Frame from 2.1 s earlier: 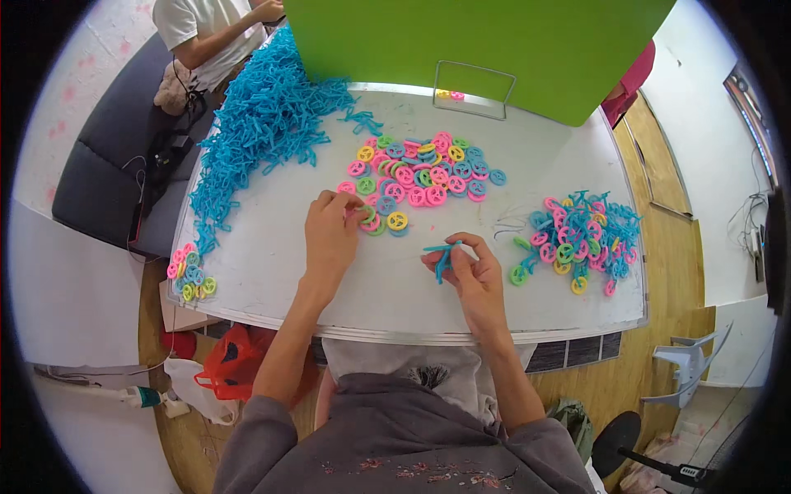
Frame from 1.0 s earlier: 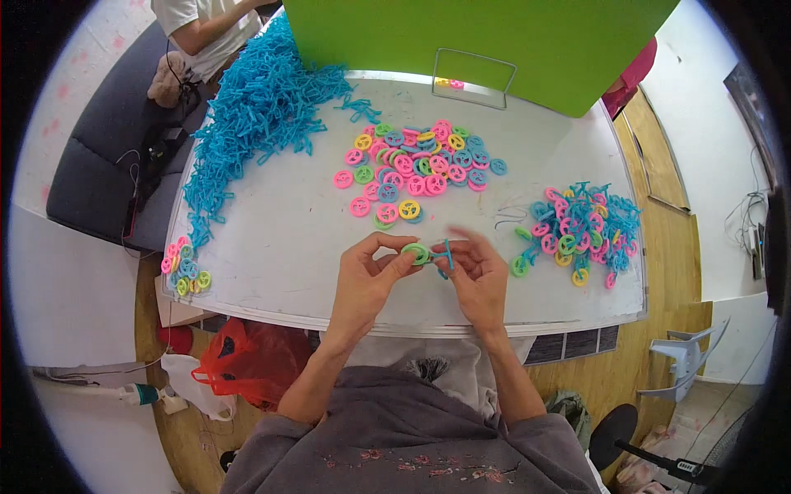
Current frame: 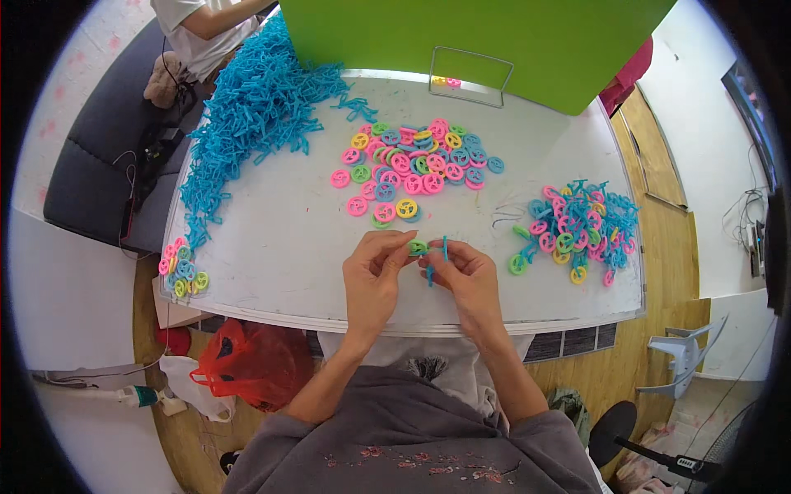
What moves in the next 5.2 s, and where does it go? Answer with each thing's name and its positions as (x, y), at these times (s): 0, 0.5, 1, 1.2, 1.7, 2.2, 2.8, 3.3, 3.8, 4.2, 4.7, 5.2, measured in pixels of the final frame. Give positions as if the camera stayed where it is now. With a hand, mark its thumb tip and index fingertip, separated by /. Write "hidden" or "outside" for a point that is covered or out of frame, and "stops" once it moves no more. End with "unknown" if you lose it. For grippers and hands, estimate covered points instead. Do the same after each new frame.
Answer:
blue plastic toy bike frame: (436, 257) (433, 249) (436, 255) (435, 258) (435, 257) (440, 289) (447, 251) (437, 261) (444, 266) (447, 265) (446, 254) (445, 252)
green toy wheel: (417, 248) (414, 251) (415, 248) (415, 250) (417, 250) (440, 282) hidden hidden hidden (457, 283) (451, 280) (447, 278)
green toy wheel: (381, 221) (381, 221) (381, 221) (381, 221) (381, 221) (381, 221) (382, 216) (412, 251) (408, 261) (409, 269) (420, 258) (422, 255)
pink toy wheel: (384, 212) (384, 212) (384, 212) (384, 212) (384, 212) (384, 212) (369, 203) (365, 210) stops
left hand: (407, 247)/(412, 234) (406, 245)/(413, 234) (406, 242)/(412, 229) (405, 244)/(410, 236) (405, 243)/(414, 235) (428, 269)/(432, 257) (373, 224)/(375, 203) (404, 250)/(413, 235) (407, 257)/(417, 244) (411, 263)/(420, 247) (412, 258)/(423, 241) (411, 257)/(420, 242)
right hand: (432, 255)/(430, 247) (432, 254)/(438, 241) (431, 254)/(433, 246) (429, 254)/(432, 247) (434, 255)/(436, 242) (451, 281)/(448, 265) (448, 261)/(453, 250) (442, 267)/(445, 254) (444, 272)/(445, 261) (445, 270)/(446, 261) (443, 258)/(440, 254) (442, 251)/(436, 251)

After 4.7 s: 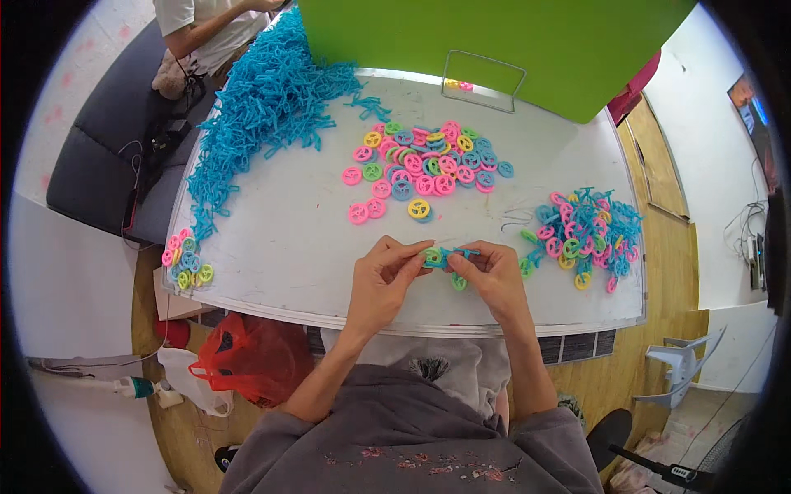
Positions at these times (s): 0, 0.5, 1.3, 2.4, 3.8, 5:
blue plastic toy bike frame: (455, 256) (453, 254) (447, 260) (566, 218) hidden hidden
green toy wheel: (433, 258) (434, 255) (416, 261) (543, 215) hidden hidden
yellow toy wheel: (419, 209) (419, 209) (419, 209) (419, 209) (416, 202) (438, 245)
left hand: (421, 259)/(432, 242) (420, 257)/(430, 242) (417, 265)/(415, 252) (287, 153)/(285, 140) (409, 210)/(413, 200) (431, 246)/(439, 226)
right hand: (451, 259)/(448, 255) (451, 253)/(444, 253) (443, 268)/(451, 248) (565, 227)/(572, 223) (471, 247)/(474, 236) (469, 253)/(470, 251)

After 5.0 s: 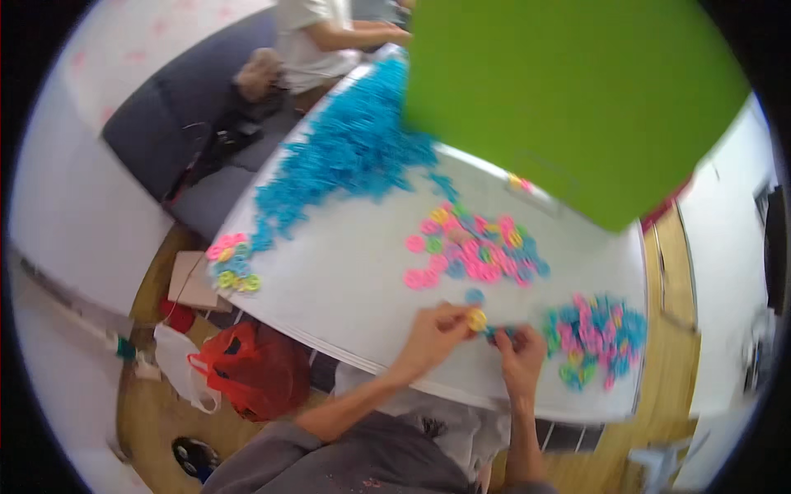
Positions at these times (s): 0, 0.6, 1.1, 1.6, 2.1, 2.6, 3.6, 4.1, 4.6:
blue plastic toy bike frame: (498, 332) (508, 324) (494, 322) (496, 325) (499, 330) (495, 336) (511, 309) (492, 326) (493, 325)
yellow toy wheel: (476, 320) (484, 318) (472, 316) (476, 316) (477, 321) (470, 327) (488, 302) (488, 339) (488, 349)
yellow toy wheel: (439, 216) (439, 216) (439, 216) (439, 216) (439, 216) (439, 216) (446, 213) (483, 317) (473, 322)
left hand: (469, 319)/(479, 304) (481, 317)/(489, 302) (467, 310)/(473, 304) (468, 311)/(471, 309) (472, 320)/(478, 312) (474, 336)/(480, 317) (449, 220)/(440, 215) (483, 319)/(486, 313) (473, 321)/(474, 316)
right hand: (498, 332)/(499, 331) (508, 323)/(510, 319) (483, 324)/(489, 319) (489, 321)/(488, 321) (487, 330)/(498, 327) (484, 343)/(497, 331) (514, 318)/(514, 312) (490, 335)/(498, 315) (487, 333)/(500, 316)

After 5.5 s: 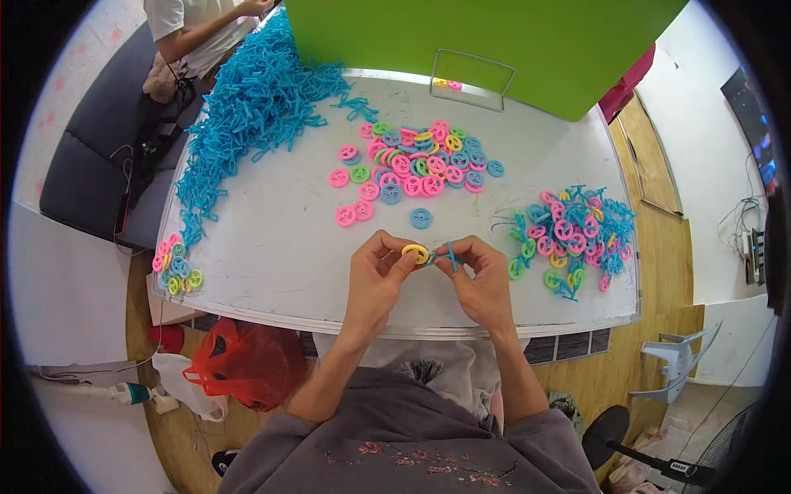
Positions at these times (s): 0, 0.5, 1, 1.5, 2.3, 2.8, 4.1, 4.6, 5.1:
blue plastic toy bike frame: hidden hidden hidden hidden hidden (353, 232) (428, 270) (423, 272) (431, 266)
pink toy wheel: (346, 216) (346, 216) (346, 216) (346, 216) (346, 216) hidden (402, 260) (402, 265) (410, 263)
left hand: (415, 253)/(414, 250) (415, 247)/(416, 236) (416, 247)/(419, 240) (410, 253)/(408, 242) (232, 187)/(229, 179) (335, 229)/(337, 215) (397, 254)/(397, 243) (402, 255)/(400, 255) (401, 257)/(400, 259)
right hand: (441, 260)/(441, 253) (434, 257)/(435, 243) (435, 251)/(434, 248) (437, 259)/(442, 231) (595, 215)/(595, 191) (425, 268)/(421, 237) (436, 276)/(430, 262) (435, 279)/(428, 266) (428, 272)/(426, 265)

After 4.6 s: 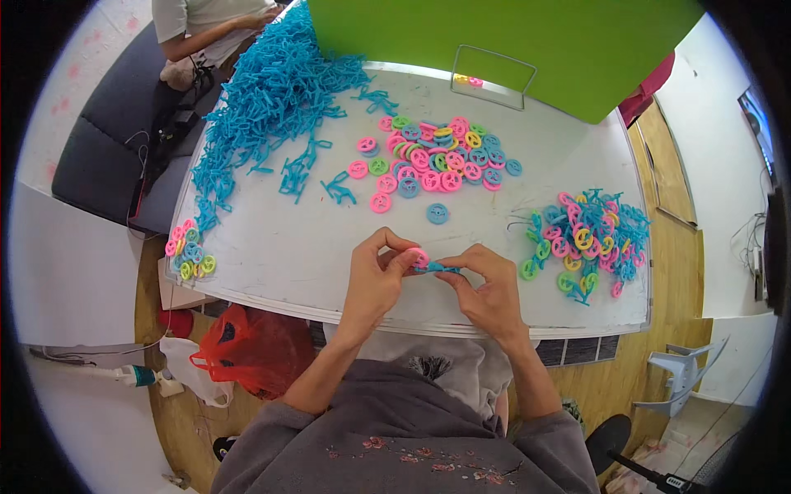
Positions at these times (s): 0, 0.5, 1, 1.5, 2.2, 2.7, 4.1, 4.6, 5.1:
blue plastic toy bike frame: (438, 268) (446, 262) (451, 257) (458, 265) (447, 263) (450, 263) (446, 264) (436, 260) (441, 256)
pink toy wheel: (417, 259) (425, 258) (424, 253) (448, 277) hidden hidden hidden hidden (446, 273)
pink toy wheel: (381, 203) (381, 203) (381, 203) (381, 203) (422, 249) (422, 252) (422, 251) (414, 249) (424, 256)
left hand: (417, 250)/(415, 249) (416, 251)/(416, 254) (419, 253)/(417, 244) (411, 238)/(413, 216) (413, 248)/(421, 230) (413, 250)/(421, 235) (414, 250)/(420, 235) (409, 249)/(417, 232) (416, 252)/(425, 238)
right hand: (449, 275)/(443, 262) (442, 268)/(441, 260) (447, 265)/(448, 253) (452, 273)/(448, 256) (445, 269)/(443, 254) (450, 270)/(442, 262) (441, 265)/(443, 255) stops

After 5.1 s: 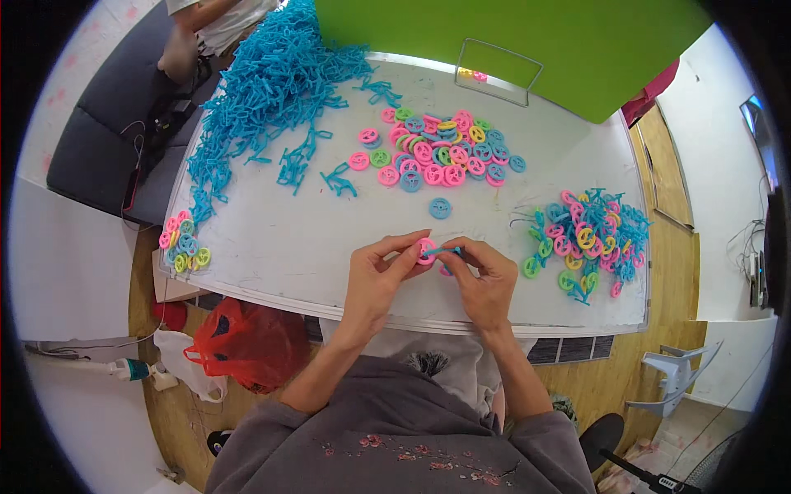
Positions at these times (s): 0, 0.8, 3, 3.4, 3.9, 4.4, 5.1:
heap of blue plastic frames: (276, 85) (276, 85) (272, 95) (276, 116) (289, 130) (285, 145) (293, 149)
left hand: (418, 247)/(427, 233) (411, 248)/(421, 240) (215, 126)/(201, 120) (252, 148)/(236, 136) (225, 72)/(209, 68) (258, 93)/(251, 82) (258, 163)/(241, 126)
right hand: (440, 258)/(444, 246) (443, 263)/(437, 249) (291, 79)/(316, 60) (289, 110)/(316, 87) (310, 59)/(331, 50) (298, 98)/(325, 82) (373, 93)/(372, 85)

